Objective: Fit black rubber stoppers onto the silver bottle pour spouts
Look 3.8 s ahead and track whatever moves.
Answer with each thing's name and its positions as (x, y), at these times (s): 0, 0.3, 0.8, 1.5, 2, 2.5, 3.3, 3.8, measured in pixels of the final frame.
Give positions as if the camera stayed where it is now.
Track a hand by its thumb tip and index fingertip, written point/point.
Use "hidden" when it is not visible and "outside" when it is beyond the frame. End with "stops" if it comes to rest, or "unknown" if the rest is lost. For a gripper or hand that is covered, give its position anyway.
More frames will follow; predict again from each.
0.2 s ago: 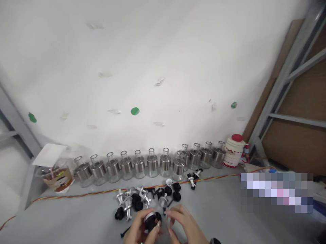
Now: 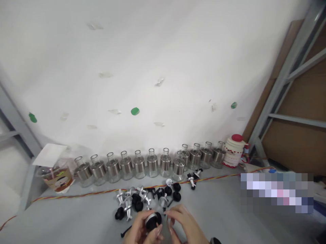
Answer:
black rubber stopper: hidden hidden hidden (139, 211) (140, 217) (137, 218) (139, 220) (139, 221)
black rubber stopper: (158, 218) (158, 218) (158, 218) (158, 218) (158, 218) (158, 214) (161, 209) (168, 205)
right hand: (176, 227)/(165, 214) (171, 231)/(169, 226) (178, 214)/(169, 210) (173, 202)/(166, 194) (171, 204)/(164, 199) (153, 236)/(149, 224) (164, 223)/(157, 221) (170, 202)/(164, 201)

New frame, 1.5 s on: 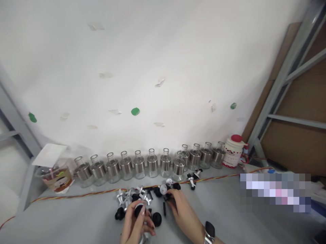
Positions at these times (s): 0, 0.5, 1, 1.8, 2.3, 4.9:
silver pour spout: (141, 209) (142, 213) (140, 211) (143, 210) (144, 211) (158, 227)
black rubber stopper: (139, 211) (140, 217) (137, 219) (139, 220) (139, 221) hidden
black rubber stopper: (157, 219) (157, 219) (158, 214) (161, 209) (168, 205) (167, 201)
left hand: (144, 206)/(143, 203) (147, 210)/(146, 208) (143, 206)/(136, 194) (147, 207)/(141, 197) (149, 209)/(144, 199) unknown
right hand: (173, 203)/(166, 194) (171, 205)/(164, 199) (153, 237)/(149, 225) (164, 224)/(157, 221) (170, 203)/(164, 202) (163, 222)/(167, 214)

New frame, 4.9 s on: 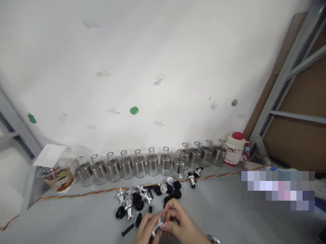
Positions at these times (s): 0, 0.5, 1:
silver pour spout: (158, 226) (145, 214) hidden
right hand: (163, 221)/(168, 212) (168, 217)/(162, 210) (172, 217)/(168, 213)

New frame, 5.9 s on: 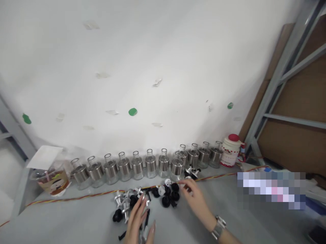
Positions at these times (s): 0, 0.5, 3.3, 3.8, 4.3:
silver pour spout: hidden hidden hidden (164, 232) (146, 207)
black rubber stopper: (175, 187) (177, 187) hidden hidden (146, 212)
left hand: (146, 219)/(145, 201) (148, 226)/(148, 221) unknown
right hand: (181, 187)/(181, 183) (179, 189)/(177, 186) (171, 233)/(160, 216) outside (163, 232)/(158, 225)

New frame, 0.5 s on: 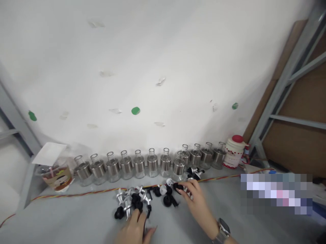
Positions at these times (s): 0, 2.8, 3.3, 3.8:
silver pour spout: hidden hidden (165, 231) (148, 206)
black rubber stopper: (179, 187) hidden hidden (148, 211)
right hand: (181, 189)/(178, 186) (173, 233)/(161, 215) outside (164, 231)/(160, 224)

